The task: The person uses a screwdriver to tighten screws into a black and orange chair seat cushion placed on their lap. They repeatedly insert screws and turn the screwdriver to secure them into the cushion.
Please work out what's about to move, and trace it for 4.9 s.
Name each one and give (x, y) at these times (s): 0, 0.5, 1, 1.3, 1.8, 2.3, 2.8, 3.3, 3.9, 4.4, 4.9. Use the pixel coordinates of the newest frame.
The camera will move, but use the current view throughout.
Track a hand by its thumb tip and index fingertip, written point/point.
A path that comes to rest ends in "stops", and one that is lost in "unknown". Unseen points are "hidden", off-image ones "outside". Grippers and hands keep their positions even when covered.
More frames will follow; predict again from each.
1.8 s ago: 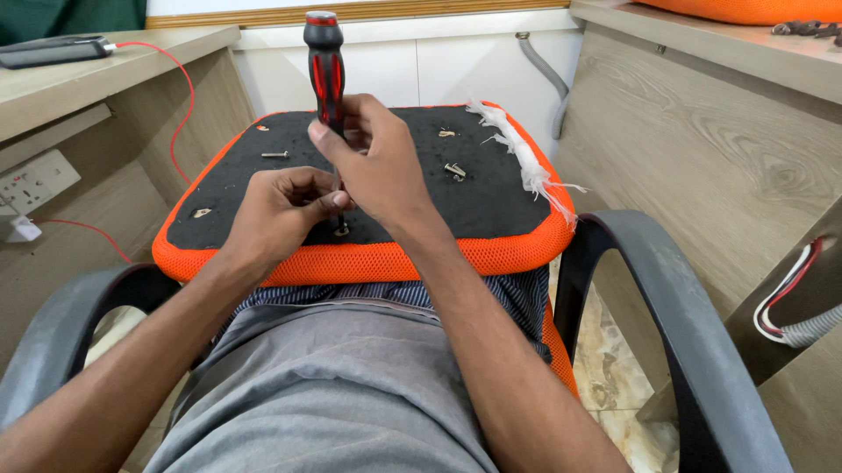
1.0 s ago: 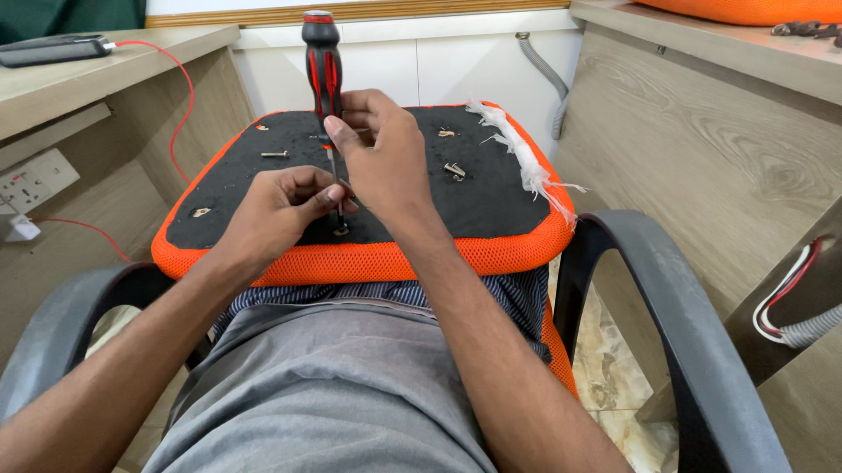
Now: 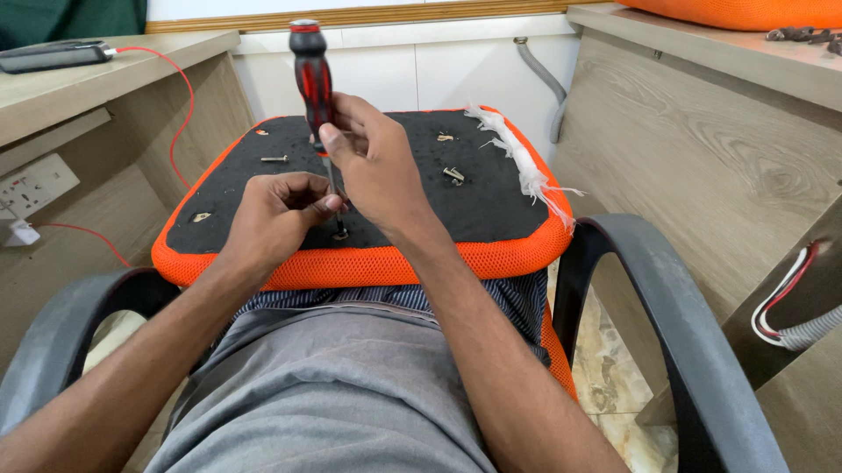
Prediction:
red and black screwdriver: (321, 122) (324, 124) (324, 123) (330, 125) (339, 128) (321, 129) (339, 128) stops
right hand: (324, 125)/(317, 97) (308, 137)/(323, 117) (315, 131)/(325, 111) (309, 135)/(332, 124) (319, 140)/(344, 135) (307, 139)/(310, 122) (314, 123)/(313, 110) (318, 142)/(305, 109) (323, 129)/(315, 115) (327, 135)/(321, 119) (327, 129)/(319, 110)

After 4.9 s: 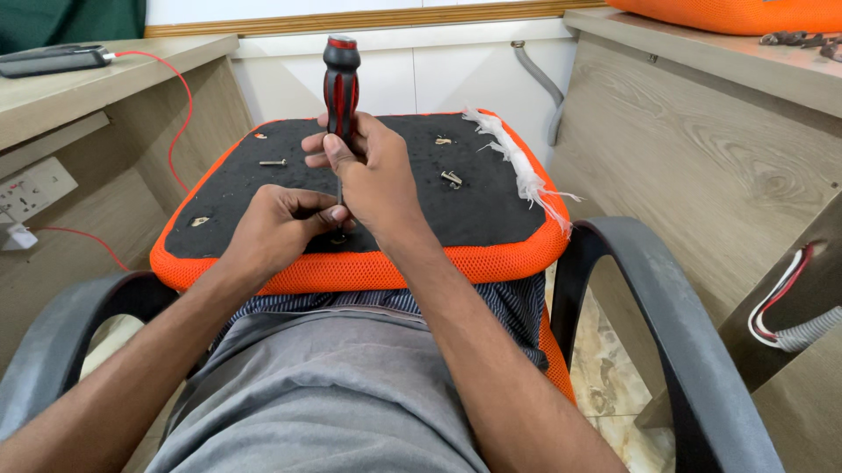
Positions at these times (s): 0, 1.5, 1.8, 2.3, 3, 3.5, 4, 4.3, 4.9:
red and black screwdriver: (339, 131) (342, 129) (416, 107) (433, 203) (433, 178) (524, 164) (523, 144) (506, 134) (507, 125)
black and orange seat cushion: (368, 196) (368, 196) (368, 196) (368, 196) (368, 196) (371, 202) (373, 201) (369, 196) (385, 191)
dark metal screw: (338, 235) (342, 232) (321, 202) (331, 201) (277, 182) (216, 199) (206, 201) (202, 200) (237, 217)
left hand: (340, 213)/(350, 213) (342, 211)/(346, 201) (331, 214)/(319, 186) (326, 213)/(326, 209) (269, 190)/(273, 187) (221, 207)/(221, 211) (198, 214)/(194, 212) (202, 211)/(202, 217) (229, 229)/(225, 228)
right hand: (326, 134)/(317, 115) (323, 134)/(338, 118) (394, 115)/(418, 98) (454, 194)/(431, 181) (448, 194)/(463, 193) (543, 193)/(551, 186) (510, 159)/(533, 168) (498, 151)/(520, 154) (501, 136)/(520, 138)

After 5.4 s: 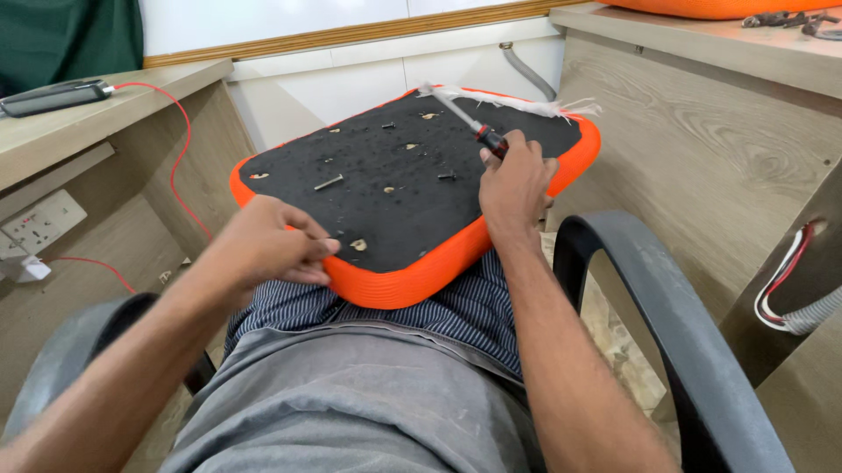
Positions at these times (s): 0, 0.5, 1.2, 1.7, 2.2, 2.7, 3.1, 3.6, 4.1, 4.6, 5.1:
red and black screwdriver: (487, 135) (471, 142) (487, 127) (478, 145) (359, 144) (323, 193) (321, 196) (319, 198) (330, 186) (384, 151) (452, 141)
black and orange seat cushion: (395, 183) (393, 181) (392, 189) (388, 199) stops
dark metal screw: hidden hidden hidden (212, 243) (223, 182) (224, 184) (226, 187) (226, 185) (229, 183) (284, 194) (331, 210)
left hand: (332, 242)/(331, 252) (229, 184)/(229, 192) (230, 191)/(241, 201) (217, 222)/(225, 234) (217, 176)/(222, 179) (216, 179)/(220, 183) (218, 182)/(221, 187) (223, 181)/(222, 187) (233, 178)/(230, 186) (277, 186)/(283, 185) (328, 211)/(334, 200)
right hand: (484, 153)/(503, 144) (471, 161)/(489, 150) (485, 145)/(502, 142) (481, 160)/(496, 143) (357, 166)/(372, 150) (333, 213)/(334, 192) (334, 218)/(335, 198) (327, 209)/(336, 202) (343, 207)/(345, 183) (394, 127)/(425, 107) (468, 89)/(487, 107)

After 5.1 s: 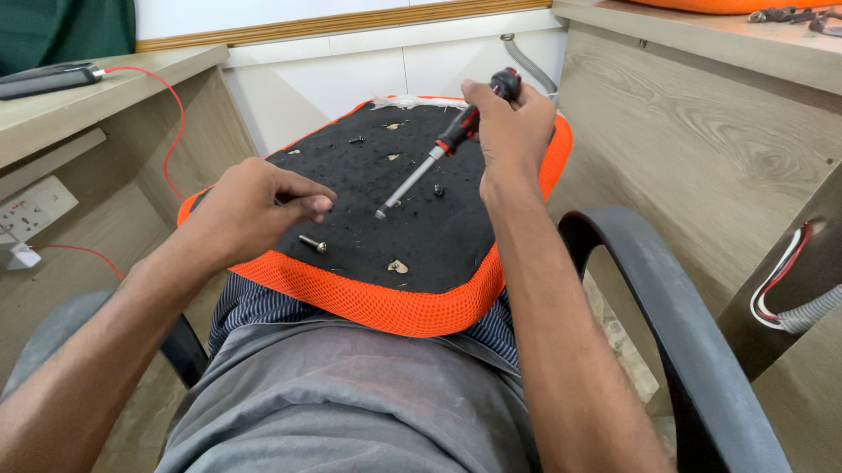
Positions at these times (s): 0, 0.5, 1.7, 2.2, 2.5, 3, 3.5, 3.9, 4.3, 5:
red and black screwdriver: (451, 138) (465, 169) (457, 172) (457, 171) (456, 171) (465, 151) (453, 101) (424, 109) (420, 109) (411, 111)
dark metal screw: (329, 206) (367, 244) (397, 251) (396, 256) (395, 252) (396, 247) (395, 246) (397, 250) (398, 251) (399, 256)
left hand: (326, 207)/(332, 196) (359, 256)/(375, 242) (399, 262)/(394, 255) (392, 268)/(395, 262) (402, 265)/(398, 258) (412, 264)/(400, 251) (407, 262)/(405, 232) (405, 246)/(405, 227) (405, 246)/(406, 233) (396, 217)/(403, 217)
right hand: (468, 86)/(487, 104) (496, 123)/(492, 131) (485, 127)/(484, 136) (484, 127)/(482, 137) (482, 126)/(480, 141) (497, 93)/(494, 99) outside outside/(435, 3) outside/(435, 10) (460, 47)/(381, 43)

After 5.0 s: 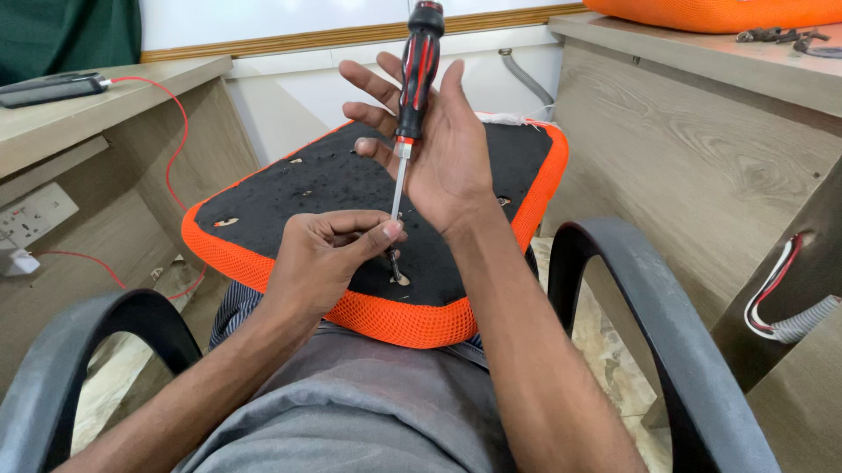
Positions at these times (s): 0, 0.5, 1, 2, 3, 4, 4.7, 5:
red and black screwdriver: (408, 126) (386, 132) (390, 134) (325, 116) (324, 119) (321, 126) stops
dark metal screw: (396, 267) (395, 270) (395, 271) (345, 253) stops
left hand: (393, 228)/(400, 228) (389, 234)/(397, 231) (386, 243)/(394, 247) (314, 205)/(341, 207) (340, 210)/(345, 204) (336, 211)/(347, 210) (337, 211)/(351, 215) (339, 212)/(341, 211)
right hand: (456, 66)/(379, 61) (411, 102)/(360, 85) (400, 112)/(394, 101) (323, 120)/(325, 98) (308, 122)/(310, 122) (323, 120)/(306, 109) (329, 117)/(305, 108) (300, 127)/(317, 112)

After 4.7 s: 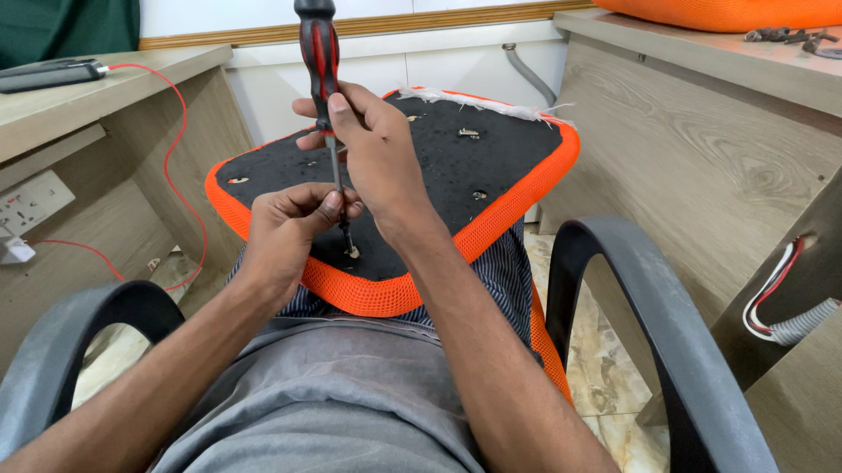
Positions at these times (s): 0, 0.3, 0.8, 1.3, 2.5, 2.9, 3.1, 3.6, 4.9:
red and black screwdriver: (329, 113) (324, 112) (328, 110) (327, 112) (320, 107) (314, 108) (312, 109) (311, 109) (318, 108)
right hand: (335, 98)/(311, 88) (307, 107)/(323, 93) (331, 107)/(323, 99) (345, 95)/(310, 101) (305, 108)/(313, 91) (314, 110)/(305, 99) (299, 118)/(314, 103) (311, 110)/(308, 101) (314, 108)/(318, 94)

